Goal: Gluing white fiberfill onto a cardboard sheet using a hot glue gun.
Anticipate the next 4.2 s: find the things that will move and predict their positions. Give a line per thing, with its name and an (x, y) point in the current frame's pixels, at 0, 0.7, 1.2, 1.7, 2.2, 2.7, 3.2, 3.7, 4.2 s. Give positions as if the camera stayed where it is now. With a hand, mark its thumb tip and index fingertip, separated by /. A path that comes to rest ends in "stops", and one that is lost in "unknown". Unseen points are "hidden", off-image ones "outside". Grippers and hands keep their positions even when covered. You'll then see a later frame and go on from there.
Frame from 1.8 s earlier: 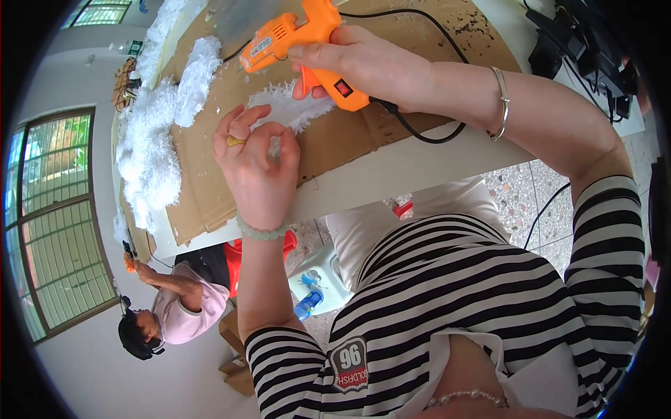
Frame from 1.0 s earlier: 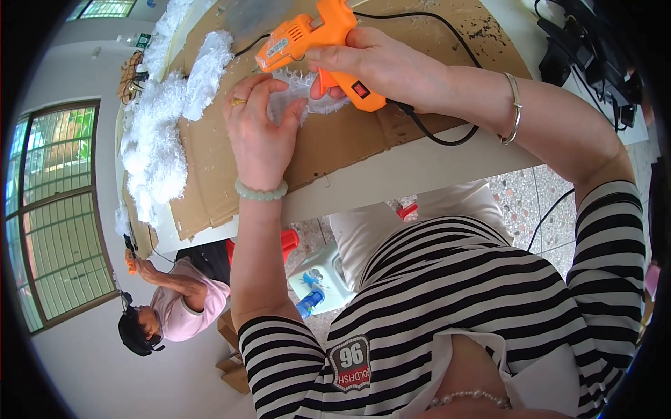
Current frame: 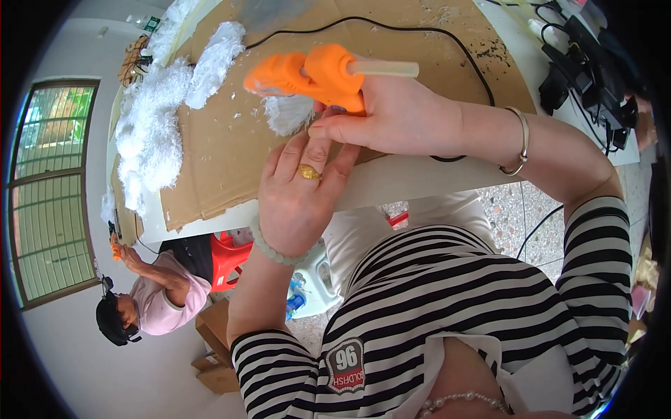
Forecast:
orange hot glue gun: (315, 75) (325, 51) (333, 43) (337, 42) (337, 44) (341, 38) (342, 34) (348, 29) (347, 27)
left hand: (331, 169)/(348, 140) (275, 147)/(270, 135) (287, 105)/(287, 99) (276, 134)/(275, 117) (248, 127)/(247, 91) (256, 120)/(258, 79) (277, 125)/(296, 84) (251, 104)/(254, 59) (260, 91)/(281, 52)
right hand: (321, 132)/(315, 100) (329, 92)/(339, 80) (337, 86)/(339, 76) (342, 86)/(344, 75) (342, 87)/(342, 76) (342, 79)/(342, 68) (339, 77)/(341, 67) (338, 70)/(340, 62) (337, 66)/(339, 61)

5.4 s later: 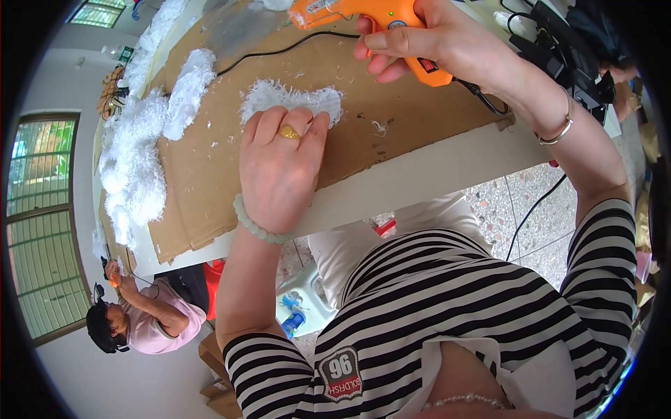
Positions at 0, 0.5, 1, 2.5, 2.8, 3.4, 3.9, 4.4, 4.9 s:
orange hot glue gun: (380, 13) (377, 65) (361, 82) (354, 85) (357, 88) (378, 91) (397, 79) (395, 84) (401, 80)
white fluffy fabric piece: (291, 103) (288, 121) (289, 122) (289, 122) (289, 122) (291, 119) stops
left hand: (315, 140)/(320, 121) (301, 182)/(311, 159) (303, 178)/(299, 151) (254, 132)/(271, 102) (254, 133)/(270, 103) (255, 132)/(272, 104) (256, 133)/(272, 108) (261, 133)/(274, 119) (262, 132)/(275, 118)
right hand: (367, 37)/(354, 31) (383, 109)/(367, 96) (363, 120)/(364, 111) (356, 121)/(377, 116) (360, 127)/(385, 118) (382, 128)/(392, 108) (405, 121)/(403, 95) (404, 124)/(401, 94) (414, 118)/(408, 87)

